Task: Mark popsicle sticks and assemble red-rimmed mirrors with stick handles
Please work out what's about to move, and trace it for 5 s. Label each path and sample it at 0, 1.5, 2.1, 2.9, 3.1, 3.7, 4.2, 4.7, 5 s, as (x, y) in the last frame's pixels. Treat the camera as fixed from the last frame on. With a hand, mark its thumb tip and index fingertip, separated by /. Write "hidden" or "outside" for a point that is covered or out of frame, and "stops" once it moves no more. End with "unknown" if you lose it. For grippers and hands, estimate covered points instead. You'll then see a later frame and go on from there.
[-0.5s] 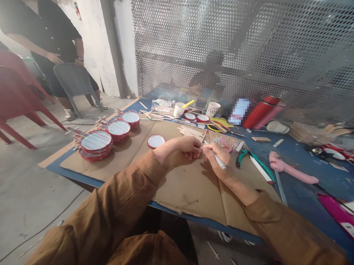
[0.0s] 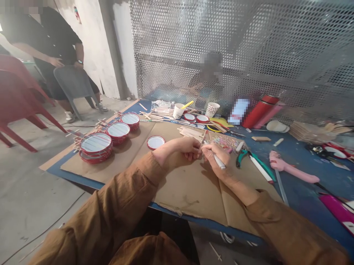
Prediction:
right hand: (204, 149)/(202, 153) (204, 149)/(202, 154) (206, 149)/(207, 144) (210, 148)/(210, 146) (208, 149)/(209, 149) (207, 151)/(205, 150) (214, 150)/(213, 146) (211, 150)/(210, 149) (210, 150)/(210, 149)

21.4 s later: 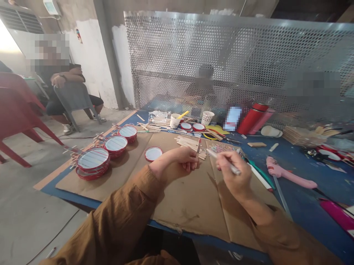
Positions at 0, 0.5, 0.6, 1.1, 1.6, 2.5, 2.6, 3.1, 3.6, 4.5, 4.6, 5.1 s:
white marker pen: (224, 162) (270, 152) (263, 152) (220, 166) (217, 167) stops
right hand: (219, 156)/(218, 157) (276, 143)/(267, 149) (267, 143)/(257, 146) (209, 163)/(205, 163) (207, 164)/(202, 163) stops

